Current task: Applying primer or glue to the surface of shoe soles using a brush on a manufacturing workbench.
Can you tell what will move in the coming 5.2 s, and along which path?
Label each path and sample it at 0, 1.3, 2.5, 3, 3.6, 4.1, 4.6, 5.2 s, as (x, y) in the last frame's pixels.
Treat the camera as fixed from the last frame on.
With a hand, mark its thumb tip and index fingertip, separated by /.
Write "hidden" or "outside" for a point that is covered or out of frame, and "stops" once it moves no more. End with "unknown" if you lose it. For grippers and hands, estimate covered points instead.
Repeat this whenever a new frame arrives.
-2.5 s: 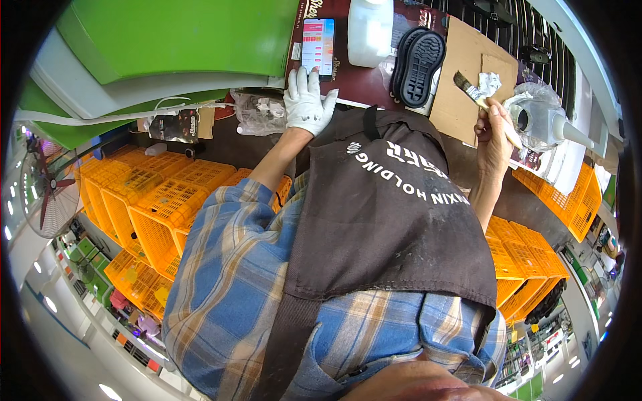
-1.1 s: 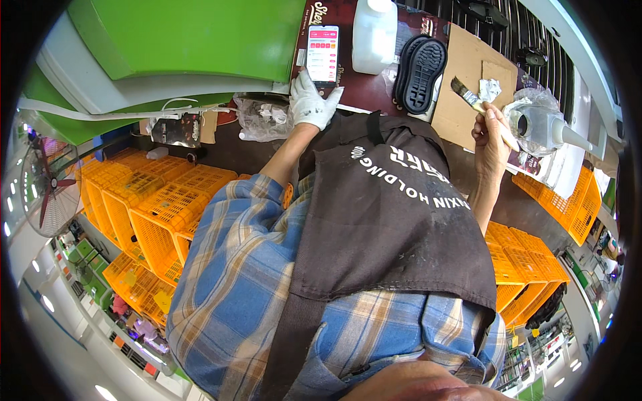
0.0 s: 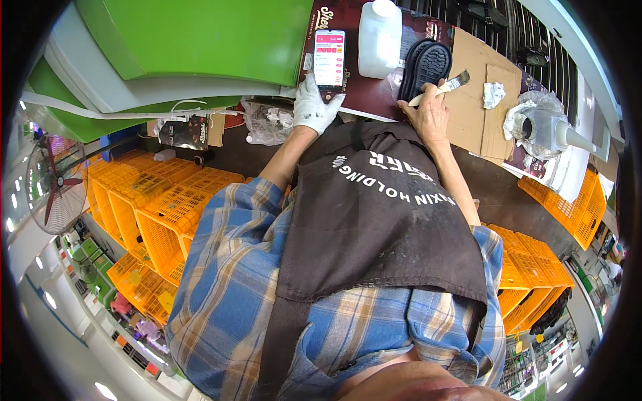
pale-handled glue brush: (439, 89) (544, 154) (554, 177) (530, 164) (514, 164) (512, 166) (563, 170) (526, 136)
black rubber shoe sole: (430, 70) (492, 125) (522, 129) (511, 132) (502, 131) (475, 150) (497, 75) (489, 85)
left hand: (341, 97)/(307, 72) (483, 97)/(500, 127) (514, 93)/(528, 132) (506, 96)/(516, 133) (508, 95)/(515, 129) (500, 117)/(484, 145) (517, 119)/(526, 81) (516, 106)/(515, 89)
right hand: (404, 103)/(426, 87) (544, 143)/(542, 144) (559, 185)/(557, 175) (536, 167)/(531, 155) (522, 169)/(513, 156) (519, 176)/(512, 163) (570, 190)/(566, 168) (519, 135)/(524, 126)

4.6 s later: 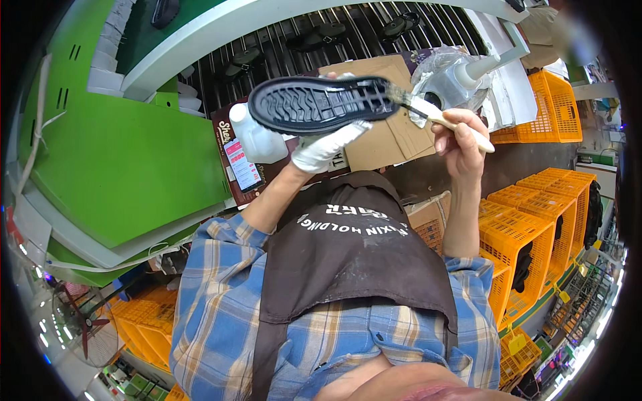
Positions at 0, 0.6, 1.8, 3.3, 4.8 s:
pale-handled glue brush: (439, 118) (374, 130) (394, 108) (420, 125) (415, 122)
black rubber shoe sole: (323, 103) (334, 111) (340, 135) (314, 114) (347, 151)
left hand: (364, 121)/(352, 82) (366, 107)/(360, 93) (315, 106)/(346, 121) (346, 127)/(351, 97) (320, 111)/(363, 136)
right hand: (460, 129)/(444, 112) (367, 135)/(367, 122) (394, 126)/(379, 117) (415, 117)/(409, 118) (410, 131)/(404, 123)

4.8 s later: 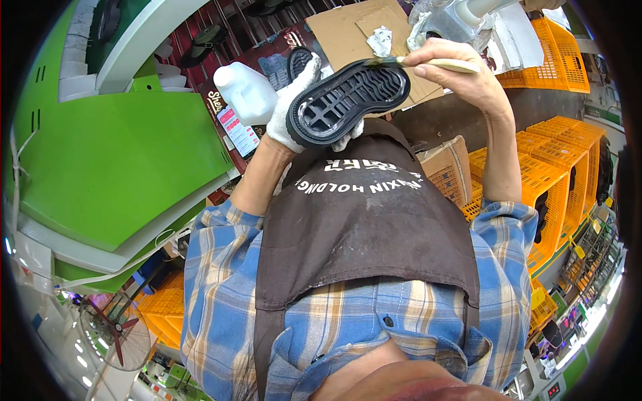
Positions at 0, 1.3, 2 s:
pale-handled glue brush: (423, 62) (446, 51) (556, 62)
black rubber shoe sole: (348, 100) (372, 69) (526, 7)
left hand: (311, 60)/(365, 82) (335, 49)/(379, 58) (521, 32)/outside
right hand: (420, 72)/(411, 64) (437, 64)/(429, 53) (531, 61)/(545, 56)

